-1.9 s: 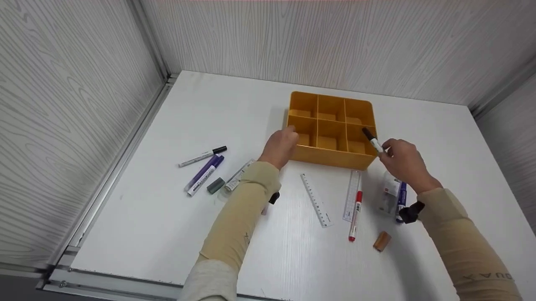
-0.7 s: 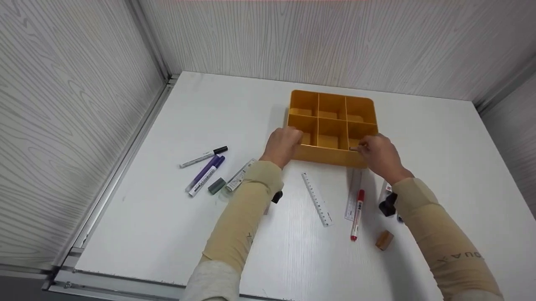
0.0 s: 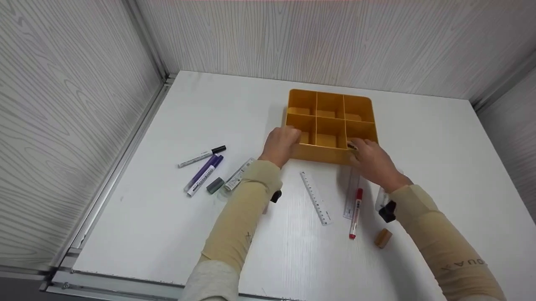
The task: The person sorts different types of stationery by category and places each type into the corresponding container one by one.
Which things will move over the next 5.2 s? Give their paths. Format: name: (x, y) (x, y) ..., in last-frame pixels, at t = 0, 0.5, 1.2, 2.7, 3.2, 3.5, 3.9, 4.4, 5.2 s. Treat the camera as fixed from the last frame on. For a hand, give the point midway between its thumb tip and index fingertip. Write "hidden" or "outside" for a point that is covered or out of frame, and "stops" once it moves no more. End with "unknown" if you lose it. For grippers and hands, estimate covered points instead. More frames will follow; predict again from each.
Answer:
blue marker: (401, 198) (401, 198) (401, 198) (403, 197) (404, 198) (407, 190) (409, 173) (391, 150) (367, 144)
right hand: (347, 144) (358, 147) (393, 157) (399, 195) (402, 196) (403, 192) (407, 179) (392, 157) (371, 146)

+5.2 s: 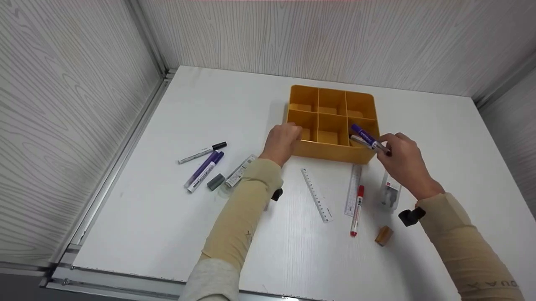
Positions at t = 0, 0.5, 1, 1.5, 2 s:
blue marker: (370, 140) (366, 144) (364, 143) (362, 143) (359, 141)
right hand: (374, 143) (366, 145) (363, 143) stops

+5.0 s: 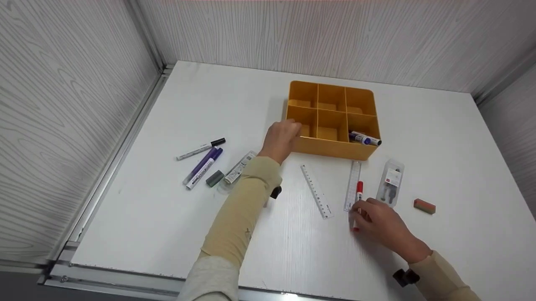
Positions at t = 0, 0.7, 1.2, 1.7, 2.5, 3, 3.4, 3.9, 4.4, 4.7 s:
white marker with red cap: (358, 205) (368, 192) (375, 162) (369, 145) (363, 140) stops
right hand: (348, 210) (362, 198) (377, 170) (371, 152) (363, 142) (361, 141) (359, 140) (361, 138) (358, 140) (365, 139)

